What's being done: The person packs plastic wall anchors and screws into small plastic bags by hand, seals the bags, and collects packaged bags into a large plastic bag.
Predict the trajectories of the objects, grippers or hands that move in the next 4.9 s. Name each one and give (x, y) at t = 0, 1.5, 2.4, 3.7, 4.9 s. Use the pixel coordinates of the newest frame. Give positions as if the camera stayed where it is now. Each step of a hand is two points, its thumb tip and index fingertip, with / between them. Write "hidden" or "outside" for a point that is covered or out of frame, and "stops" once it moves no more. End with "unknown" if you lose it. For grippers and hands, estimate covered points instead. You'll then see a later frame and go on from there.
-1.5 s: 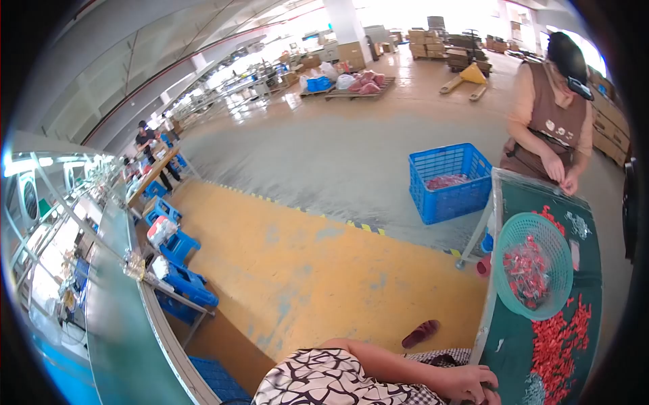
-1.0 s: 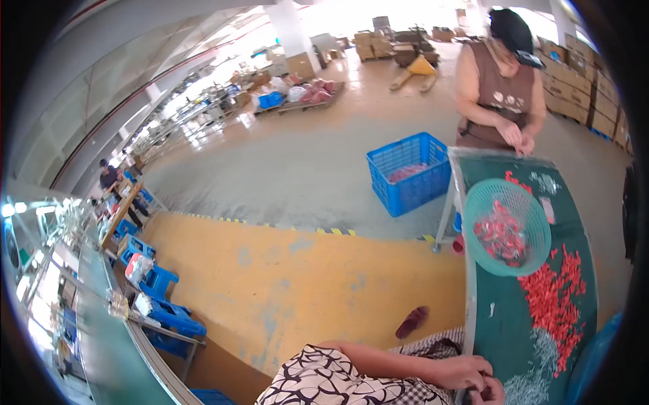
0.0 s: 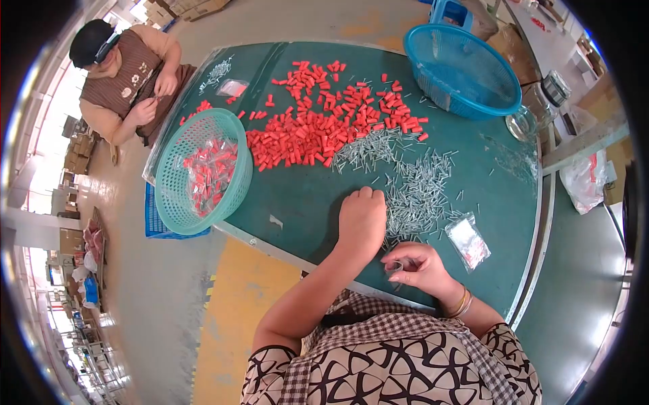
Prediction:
few red wall anchors: hidden (329, 138) (410, 255) hidden hidden
left hand: (380, 207)/(376, 202) (333, 146)/(331, 133) (397, 259)/(409, 247) (390, 262)/(391, 259) (385, 256)/(387, 254)
right hand: (389, 281)/(385, 262) (393, 277)/(393, 253) (396, 272)/(397, 244) (396, 272)/(405, 230) (399, 259)/(398, 256)

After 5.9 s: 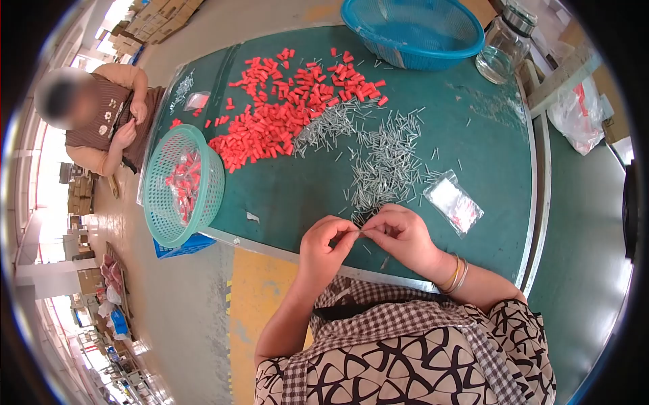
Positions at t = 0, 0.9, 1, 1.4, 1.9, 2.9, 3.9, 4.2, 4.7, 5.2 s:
small clear plastic bag: (360, 231) (364, 231) (363, 230) (179, 199) hidden hidden hidden hidden hidden hidden
small clear plastic bag: hidden hidden hidden hidden (396, 224) (359, 219) (368, 253) (365, 239) (367, 241) (372, 235)
left hand: (352, 233)/(352, 231) (355, 231)/(355, 227) (354, 231)/(353, 228) (188, 218)/(192, 205) (366, 253)/(367, 247) (340, 215)/(338, 211) (365, 247)/(365, 220) (360, 238)/(357, 232) (357, 243)/(354, 241) (365, 236)/(364, 232)
right hand: (369, 235)/(369, 231) (370, 233)/(371, 230) (372, 231)/(372, 230) (384, 211)/(372, 207) (389, 210)/(379, 183) (386, 210)/(371, 190) (367, 249)/(369, 246) (375, 235)/(374, 232) (373, 234)/(371, 233) (375, 229)/(384, 241)

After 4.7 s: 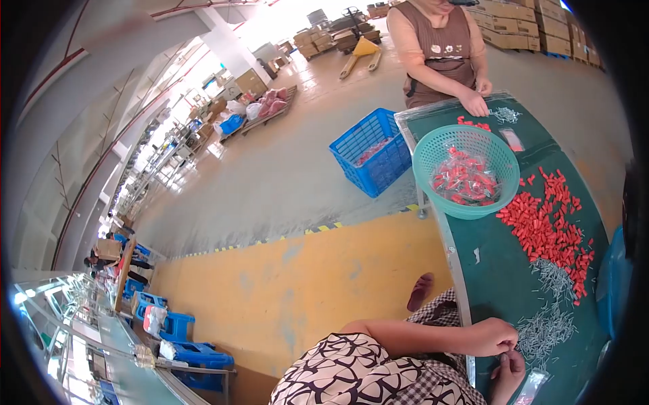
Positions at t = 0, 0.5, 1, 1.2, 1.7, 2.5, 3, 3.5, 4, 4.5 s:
small clear plastic bag: (504, 354) (507, 355) (508, 350) (512, 347) (516, 347) (511, 356) (506, 360) (506, 362) (504, 362) (507, 357)
left hand: (505, 350)/(507, 347) (509, 351)/(510, 348) (508, 342)/(511, 342) (516, 336)/(519, 332) (508, 342)/(509, 340) (505, 347)/(509, 344) (499, 353)/(507, 356) (499, 354)/(507, 357) (494, 356)/(505, 358) (510, 326)/(514, 322)
right hand: (506, 355)/(505, 352) (510, 354)/(503, 364) (510, 355)/(507, 351) (509, 355)/(509, 353) (512, 359)/(518, 356) (499, 361)/(517, 349) (492, 364)/(510, 346) (494, 369)/(505, 351) (492, 367)/(506, 349) (493, 365)/(509, 347)

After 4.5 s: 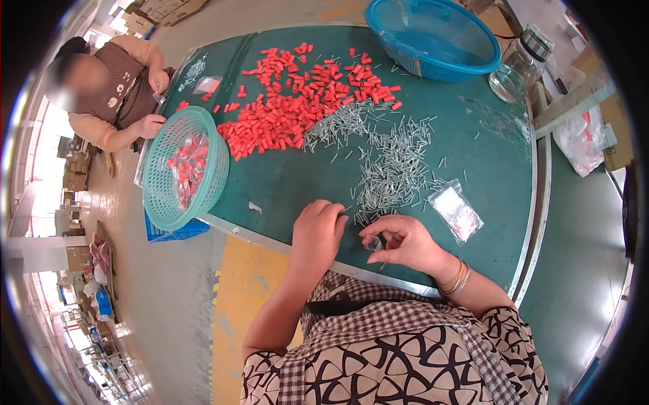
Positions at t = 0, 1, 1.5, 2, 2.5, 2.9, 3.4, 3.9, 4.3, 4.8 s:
small clear plastic bag: (373, 242) (375, 241) (378, 231) (383, 232) (377, 264) (375, 247) (376, 239) (379, 233) (384, 235) (385, 226)
few metal screws: hidden hidden (369, 219) (382, 229) hidden hidden hidden hidden hidden hidden
few red wall anchors: hidden hidden hidden hidden hidden (312, 113) (305, 119) (380, 233) (383, 237) hidden
left hand: (343, 217)/(340, 211) (349, 199)/(350, 197) (363, 223)/(366, 219) (372, 232)/(376, 225) (301, 164)/(301, 159) (309, 122)/(309, 107) (308, 121)/(305, 112) (353, 236)/(375, 218) (375, 244)/(385, 229) (388, 247)/(386, 233)
right hand: (370, 264)/(362, 235) (370, 261)/(363, 234) (371, 250)/(367, 224) (373, 250)/(368, 222) (371, 270)/(368, 249) (368, 265)/(362, 239) (368, 257)/(366, 230) (368, 251)/(370, 225) (369, 251)/(369, 225) (376, 240)/(377, 214)

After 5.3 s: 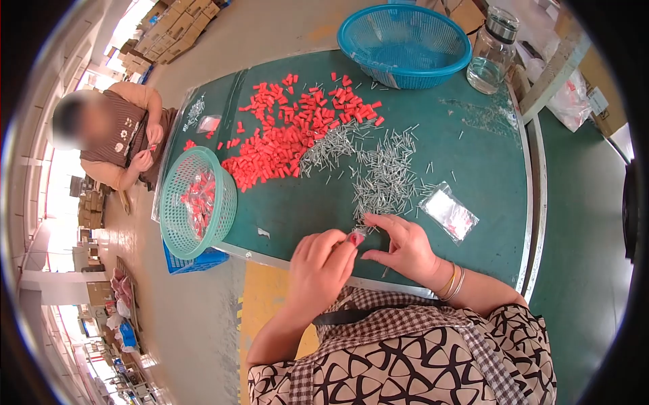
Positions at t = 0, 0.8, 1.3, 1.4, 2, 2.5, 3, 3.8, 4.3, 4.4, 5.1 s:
small clear plastic bag: (357, 236) (362, 241) (367, 242) (367, 241) (370, 246) (370, 239) (372, 239) (367, 247) hidden hidden hidden
right hand: (370, 255)/(367, 217) (372, 243)/(370, 238) (372, 241)/(372, 236) (372, 241)/(372, 236) (372, 241)/(372, 240) (374, 235)/(374, 235) (382, 230)/(384, 231) (371, 235)/(373, 234) (374, 238)/(376, 233) (376, 235)/(378, 230) (387, 220)/(386, 214)

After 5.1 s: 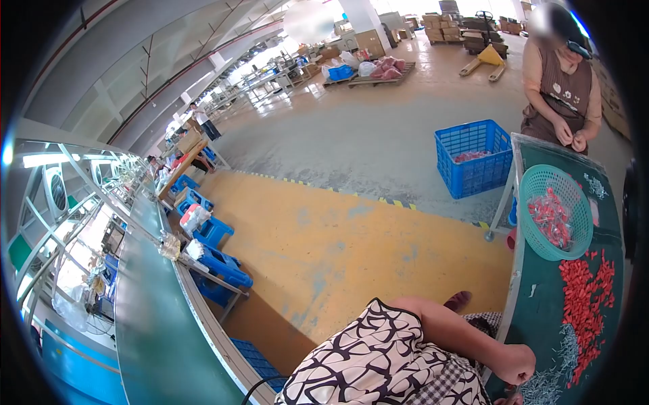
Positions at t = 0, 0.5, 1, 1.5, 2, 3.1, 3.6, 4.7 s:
left hand: (514, 382)/(514, 381) (515, 373)/(514, 373) (576, 247)/(574, 251) (508, 386)/(512, 383) (489, 392)/(494, 387) (495, 360)/(493, 357) (502, 372)/(498, 367) (502, 378)/(507, 371)
right hand: (513, 396)/(514, 394) (516, 396)/(513, 400) (513, 394)/(513, 392) (527, 403)/(521, 382) (515, 386)/(512, 371) (485, 349)/(492, 337) (491, 343)/(496, 333) (509, 345)/(508, 338)

